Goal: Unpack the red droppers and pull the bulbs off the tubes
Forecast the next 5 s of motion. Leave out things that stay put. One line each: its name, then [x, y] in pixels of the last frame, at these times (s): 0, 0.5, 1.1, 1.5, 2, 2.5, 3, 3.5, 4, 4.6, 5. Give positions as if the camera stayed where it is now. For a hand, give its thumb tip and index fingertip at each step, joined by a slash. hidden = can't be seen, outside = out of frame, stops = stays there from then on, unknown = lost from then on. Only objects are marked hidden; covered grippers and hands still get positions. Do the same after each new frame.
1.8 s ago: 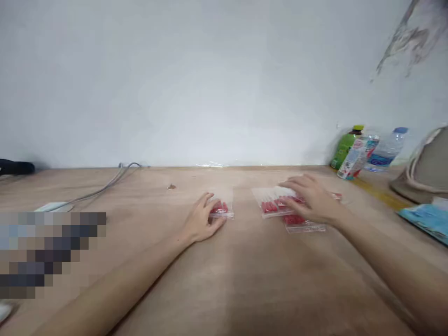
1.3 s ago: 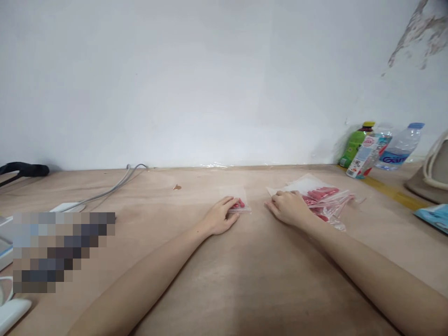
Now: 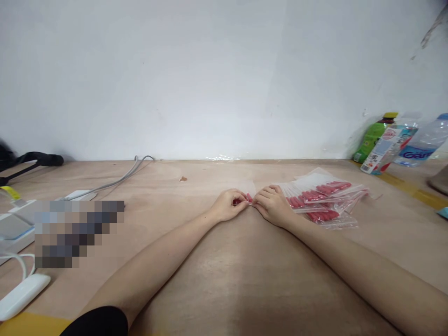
left hand: [248, 203]/[249, 207] [245, 200]/[248, 205] [248, 202]/[249, 202] [247, 203]/[248, 205] [245, 201]/[245, 204] [236, 190]/[237, 193] [248, 205]/[248, 205] [236, 196]/[234, 192] [243, 203]/[242, 193] stops
right hand: [254, 202]/[255, 205] [252, 207]/[253, 207] [257, 201]/[256, 204] [257, 202]/[255, 204] [253, 202]/[253, 205] [249, 209]/[246, 210] [258, 199]/[254, 194] [261, 200]/[255, 198] [252, 202]/[249, 196] [249, 208]/[251, 200] [252, 201]/[250, 201]

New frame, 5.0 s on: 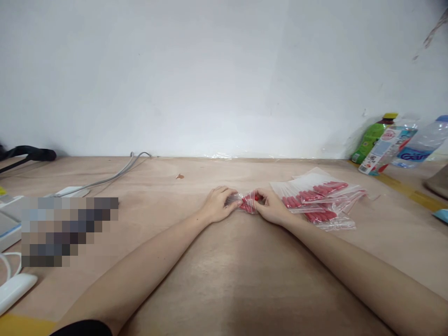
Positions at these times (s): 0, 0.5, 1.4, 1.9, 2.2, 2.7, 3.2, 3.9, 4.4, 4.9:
clear zip bag: [241, 202] [239, 200] [213, 194] [216, 197] [223, 204] [227, 207] [226, 206] [224, 206] [205, 190] [194, 190]
bunch of red-bulb droppers: hidden hidden hidden hidden [230, 204] [232, 209] [236, 205] [241, 202] [269, 178] [258, 196]
left hand: [241, 202]/[239, 194] [237, 200]/[236, 192] [206, 197]/[209, 188] [209, 198]/[212, 189] [218, 207]/[224, 195] [224, 209]/[226, 202] [225, 211]/[229, 199] [224, 210]/[228, 196] [203, 196]/[204, 189] [204, 195]/[204, 188]
right hand: [249, 200]/[248, 200] [255, 193]/[254, 188] [252, 203]/[245, 197] [248, 209]/[247, 203] [246, 206]/[240, 203] [234, 218]/[237, 208] [239, 212]/[235, 206] [241, 205]/[237, 203] [272, 182]/[266, 176] [260, 200]/[255, 198]

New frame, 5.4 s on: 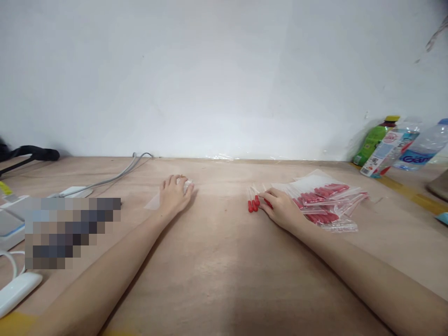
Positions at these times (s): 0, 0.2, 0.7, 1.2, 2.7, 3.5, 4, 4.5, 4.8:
clear zip bag: [323, 184] [323, 184] [323, 184] [323, 184] [230, 219] [218, 218] stops
left hand: [192, 185]/[188, 180] [229, 206]/[227, 195] [256, 212]/[253, 195] [255, 207]/[254, 194] [229, 199]/[229, 191] [228, 210]/[234, 202] [238, 221]/[245, 226] [235, 218]/[248, 211] [237, 219]/[241, 223]
right hand: [263, 203]/[258, 200] [265, 199]/[262, 200] [269, 191]/[268, 194] [268, 196]/[267, 201] [245, 220]/[233, 218] [246, 218]/[243, 222] [245, 217]/[245, 221] [243, 227]/[244, 224] [250, 221]/[241, 224]

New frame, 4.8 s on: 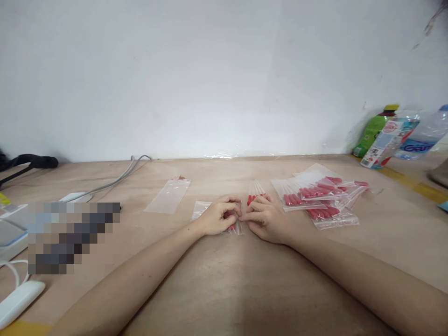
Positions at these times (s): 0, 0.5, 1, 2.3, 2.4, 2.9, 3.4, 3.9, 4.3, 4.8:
pair of red-bulb droppers: hidden hidden hidden hidden hidden [241, 212] [248, 204] [254, 189] [261, 182] [241, 194]
pair of red-bulb droppers: hidden hidden hidden hidden hidden hidden hidden [223, 216] [223, 215] [214, 221]
left hand: [237, 217]/[241, 221] [236, 211]/[239, 217] [235, 211]/[238, 217] [221, 227]/[224, 207] [221, 228]/[224, 208] [221, 227]/[223, 207] [221, 227]/[223, 207] [217, 223]/[219, 203] [215, 223]/[219, 204] [207, 222]/[216, 211]
right hand: [250, 219]/[241, 222] [243, 213]/[243, 219] [245, 212]/[239, 220] [234, 233]/[233, 215] [232, 233]/[231, 214] [242, 221]/[234, 214] [240, 218]/[239, 211] [262, 181]/[263, 180] [257, 180]/[254, 179] [239, 202]/[237, 202]

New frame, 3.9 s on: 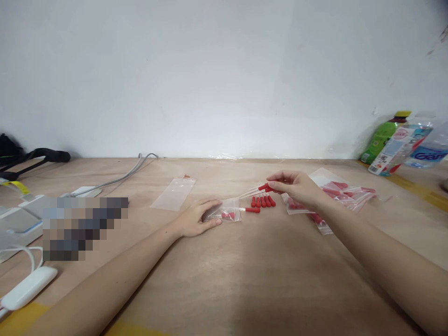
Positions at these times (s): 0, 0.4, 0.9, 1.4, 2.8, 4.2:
clear zip bag: [223, 211] [223, 211] [219, 215] [219, 216] [222, 221] [214, 215]
pair of red-bulb droppers: [258, 190] [265, 183] [245, 195] stops
red-bulb dropper: [249, 210] [249, 210] [249, 210] [244, 220] hidden hidden
pair of red-bulb droppers: [227, 216] [226, 214] [218, 220] [218, 220] [234, 225] [253, 201]
left hand: [220, 222]/[223, 203] [219, 222]/[223, 204] [211, 221]/[219, 210] [213, 219]/[219, 207] [218, 228]/[227, 208] [208, 204]/[201, 206]
right hand: [267, 183]/[268, 182] [262, 182]/[259, 180] [243, 202]/[241, 202] [248, 225]/[253, 223] [234, 231]/[239, 229] [257, 196]/[250, 194]

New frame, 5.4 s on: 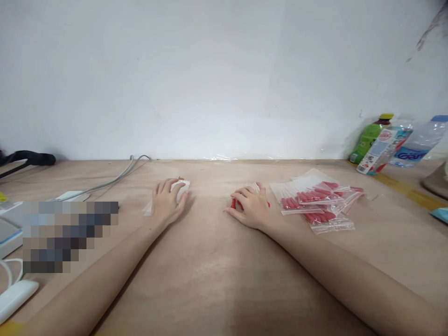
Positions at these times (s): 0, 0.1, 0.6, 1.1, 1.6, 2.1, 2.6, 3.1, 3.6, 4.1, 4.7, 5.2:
clear zip bag of red droppers: [310, 189] [310, 189] [307, 189] [305, 189] [291, 173] [269, 194] [240, 222] [231, 230] [230, 232] [223, 234] stops
left hand: [188, 193]/[187, 186] [197, 199]/[197, 190] [236, 206]/[235, 191] [244, 211]/[243, 195] [239, 204]/[245, 198] [236, 202]/[241, 200] [207, 191]/[213, 193] [231, 243]/[243, 223] [237, 232]/[246, 220] [237, 230]/[249, 217] [239, 227]/[245, 229] [238, 227]/[246, 228]
right hand: [228, 209]/[232, 200] [231, 209]/[234, 200] [287, 183]/[290, 188] [321, 199]/[310, 197] [303, 164]/[311, 167] unknown

